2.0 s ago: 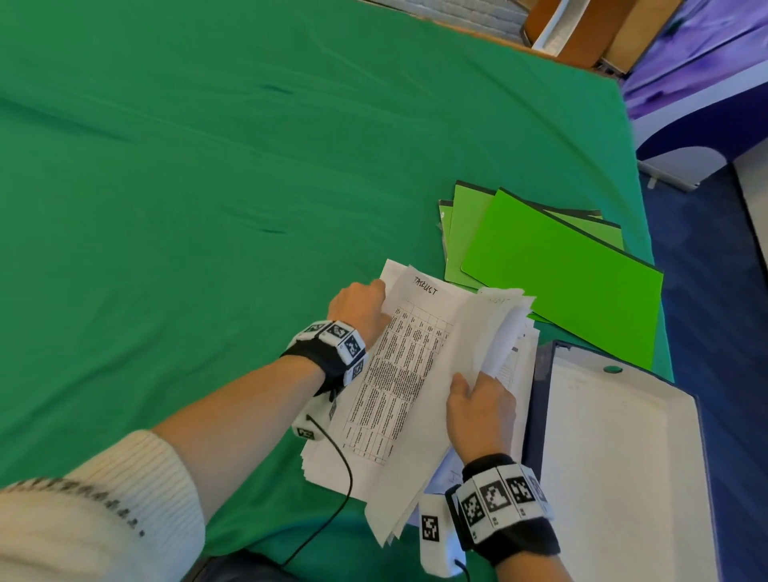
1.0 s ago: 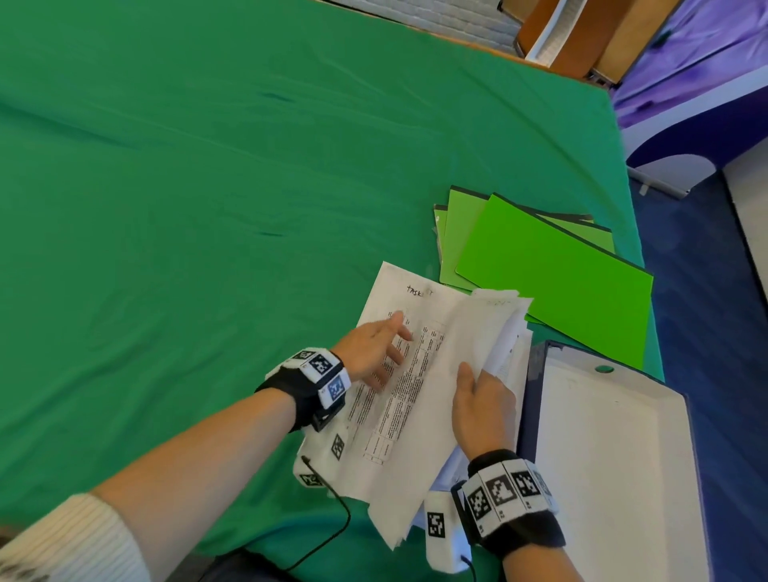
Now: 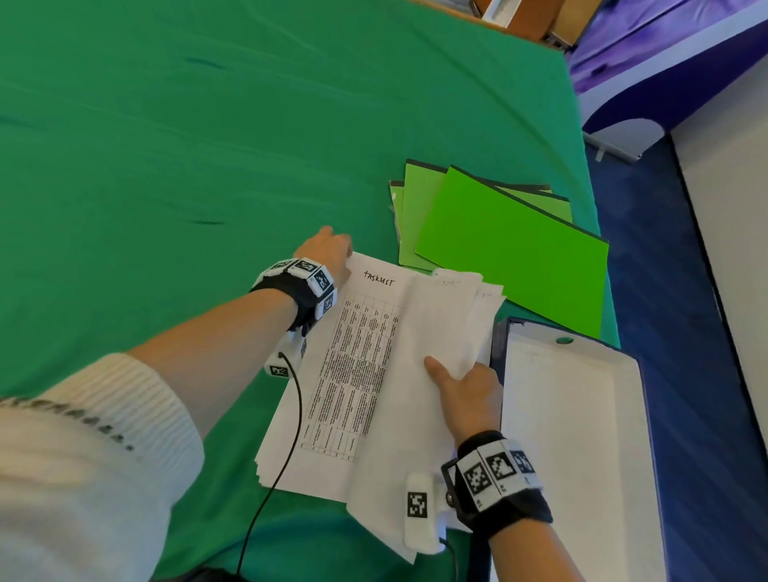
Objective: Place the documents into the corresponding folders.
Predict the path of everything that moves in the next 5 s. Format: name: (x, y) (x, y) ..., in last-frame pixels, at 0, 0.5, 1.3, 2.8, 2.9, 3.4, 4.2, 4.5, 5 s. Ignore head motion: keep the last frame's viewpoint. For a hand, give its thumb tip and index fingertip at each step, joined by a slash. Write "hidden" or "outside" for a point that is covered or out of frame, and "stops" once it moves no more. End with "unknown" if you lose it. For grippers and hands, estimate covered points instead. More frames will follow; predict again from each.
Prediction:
left hand: (346, 268)/(346, 251) (372, 255)/(373, 253) (387, 327)/(344, 330) (383, 350)/(378, 350) (396, 357)/(389, 353) (347, 275)/(349, 258) (348, 281)/(334, 269) (334, 267)/(333, 270) (378, 285)/(357, 287)
right hand: (430, 355)/(443, 368) (417, 340)/(440, 371) (415, 337)/(422, 356) (424, 359)/(432, 329) (423, 353)/(414, 343) (427, 344)/(428, 353) (425, 345)/(425, 360) (419, 343)/(420, 351) (426, 349)/(428, 352)

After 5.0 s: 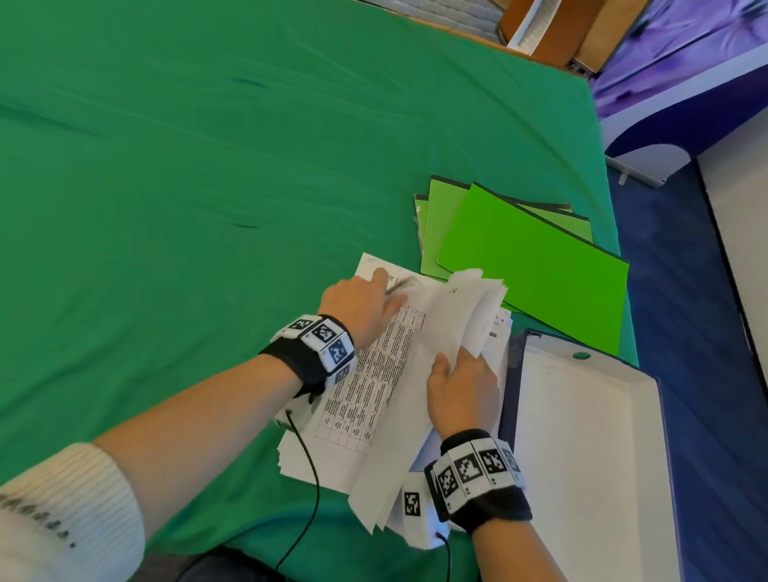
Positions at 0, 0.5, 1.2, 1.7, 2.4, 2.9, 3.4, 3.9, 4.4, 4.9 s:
HR admin form marked with a circled 5: hidden hidden (403, 341) (385, 341) hidden hidden hidden hidden hidden hidden
left hand: (403, 290)/(382, 290) (399, 339)/(372, 348) (419, 348)/(385, 351) (403, 338)/(395, 344) (397, 279)/(405, 252) (419, 273)/(417, 264) (405, 270)/(413, 319) (382, 294)/(379, 277) (375, 273)/(368, 264) (416, 249)/(390, 258)
right hand: (445, 353)/(447, 356) (430, 338)/(433, 350) (421, 321)/(432, 353) (431, 329)/(427, 360) (444, 341)/(442, 358) (438, 346)/(442, 353) (439, 331)/(437, 356) (424, 335)/(430, 342) (434, 336)/(440, 344) (431, 338)/(436, 349)

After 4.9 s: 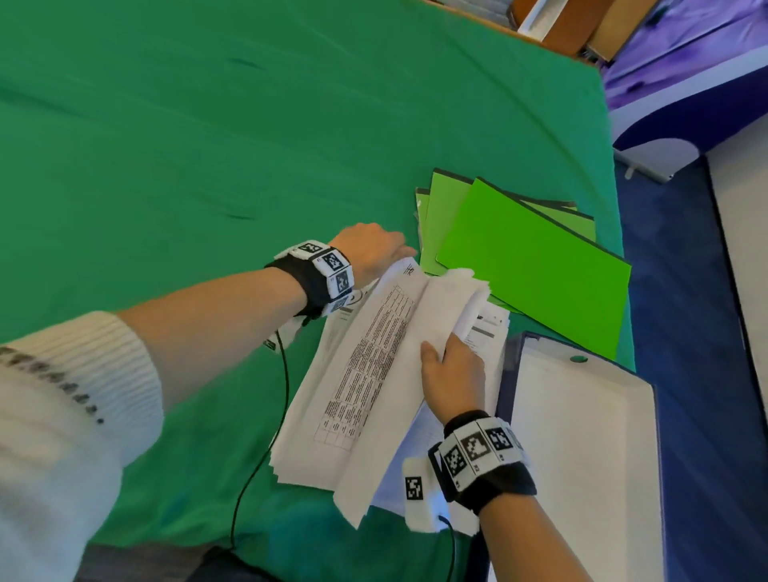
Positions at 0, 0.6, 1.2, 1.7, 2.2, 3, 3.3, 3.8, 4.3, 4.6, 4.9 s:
stack of white printed documents: (394, 390) (386, 386) (376, 386) (388, 391) (393, 394) (348, 411) stops
HR admin form marked with a circled 5: hidden (319, 386) (319, 386) (352, 383) (360, 390) (290, 153) (284, 97) (325, 237) (322, 305) (375, 315) (430, 355)
printed table sheets headed HR: hidden hidden hidden (394, 382) (401, 386) (352, 339) (529, 305) (250, 431) (228, 407) (228, 407) (268, 383)
left hand: (415, 249)/(388, 257) (372, 325)/(362, 340) (390, 308)/(388, 274) (341, 296)/(325, 290) (375, 367)/(366, 361) (270, 161)/(270, 145) (271, 108)/(276, 66) (289, 217)/(293, 209) (306, 295)/(316, 274) (331, 296)/(325, 290) (274, 325)/(288, 314)
right hand: (427, 341)/(432, 351) (426, 338)/(431, 339) (414, 303)/(404, 345) (433, 338)/(436, 350) (445, 346)/(445, 364) (450, 302)/(453, 300) (611, 266)/(615, 268) (302, 316)/(312, 294) (401, 303)/(384, 317) (435, 346)/(429, 349) (488, 381)/(492, 387)

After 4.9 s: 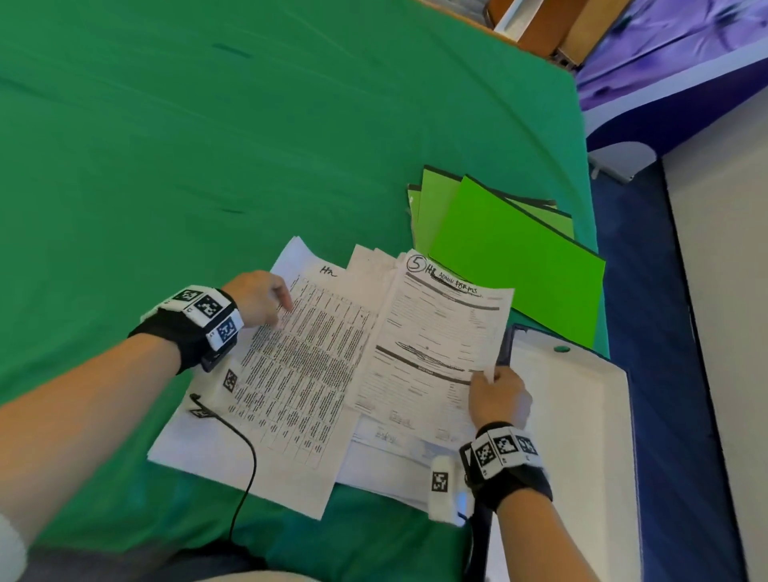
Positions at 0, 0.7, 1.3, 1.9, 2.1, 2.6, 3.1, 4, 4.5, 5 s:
stack of white printed documents: (378, 450) (358, 385) (399, 388) (409, 399) (412, 401) (414, 392) (394, 384) (397, 388) stops
printed table sheets headed HR: (288, 378) (277, 324) (287, 320) (321, 236) (345, 302) (397, 360) (392, 341) hidden hidden hidden
left hand: (273, 321)/(288, 309) (257, 286)/(272, 270) (266, 277)/(268, 242) (288, 202)/(292, 198) (330, 241)/(331, 252) (386, 335)/(376, 330) (376, 326)/(353, 327) (378, 317)/(363, 342) (397, 331)/(406, 337) (405, 328)/(402, 343)
right hand: (483, 371)/(486, 377) (361, 335)/(401, 309) (448, 345)/(481, 319) (468, 353)/(488, 342) (476, 359)/(500, 343) (463, 348)/(494, 325) (392, 329)/(414, 334) (428, 362)/(431, 351) (454, 328)/(428, 344) (418, 332)/(428, 341)

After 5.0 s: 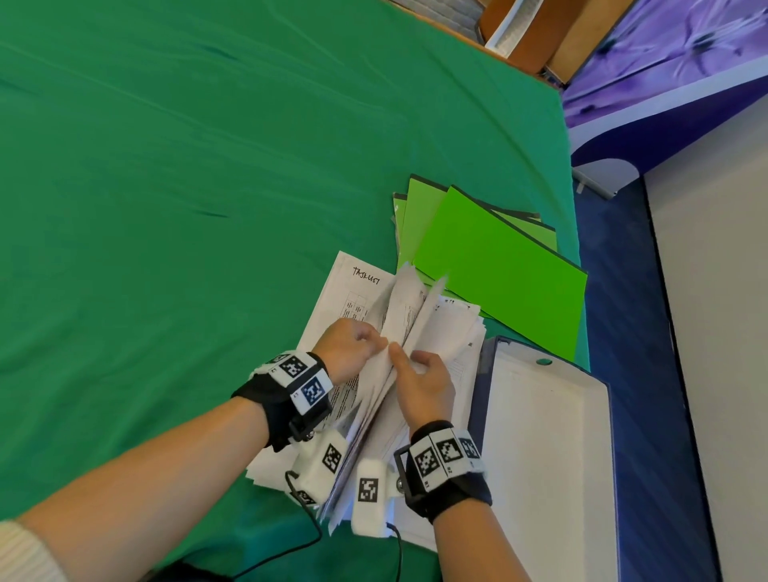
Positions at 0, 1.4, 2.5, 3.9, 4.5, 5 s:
left hand: (385, 338)/(381, 353) (415, 341)/(420, 344) (352, 273)/(352, 265) (363, 260)/(362, 259) (374, 363)/(399, 355) (355, 284)/(361, 268)
right hand: (397, 342)/(409, 352) (420, 343)/(439, 309) (429, 369)/(412, 350) (432, 367)/(415, 354) (433, 334)/(406, 352) (428, 359)/(432, 359)

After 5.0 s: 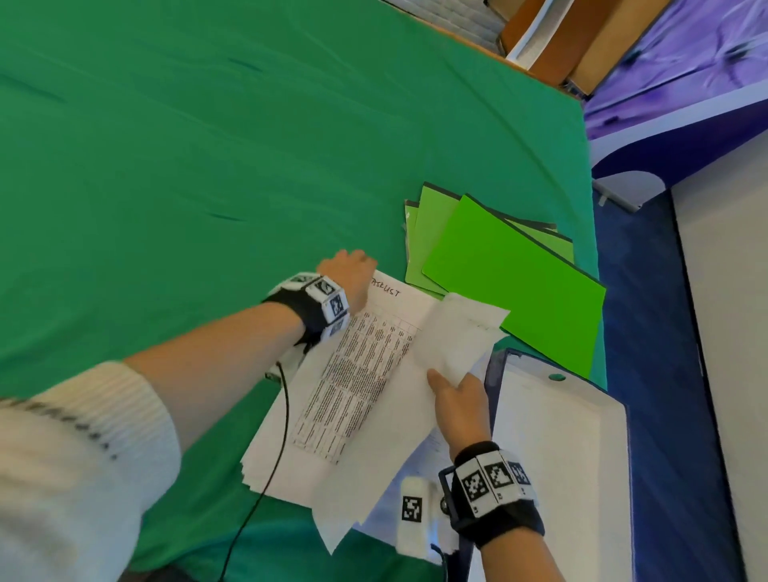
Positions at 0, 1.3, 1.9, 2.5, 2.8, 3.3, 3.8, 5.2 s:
left hand: (361, 289)/(369, 273) (411, 314)/(418, 340) (372, 279)/(365, 274) (414, 331)/(417, 353) (387, 310)/(394, 293) (361, 277)/(362, 268) (354, 319)/(349, 298) (362, 281)/(354, 276)
right hand: (433, 369)/(437, 369) (411, 344)/(409, 351) (459, 348)/(447, 368) (435, 324)/(414, 361) (431, 364)/(433, 361) (436, 365)/(440, 363) (435, 367)/(437, 362) (439, 361)/(441, 372)

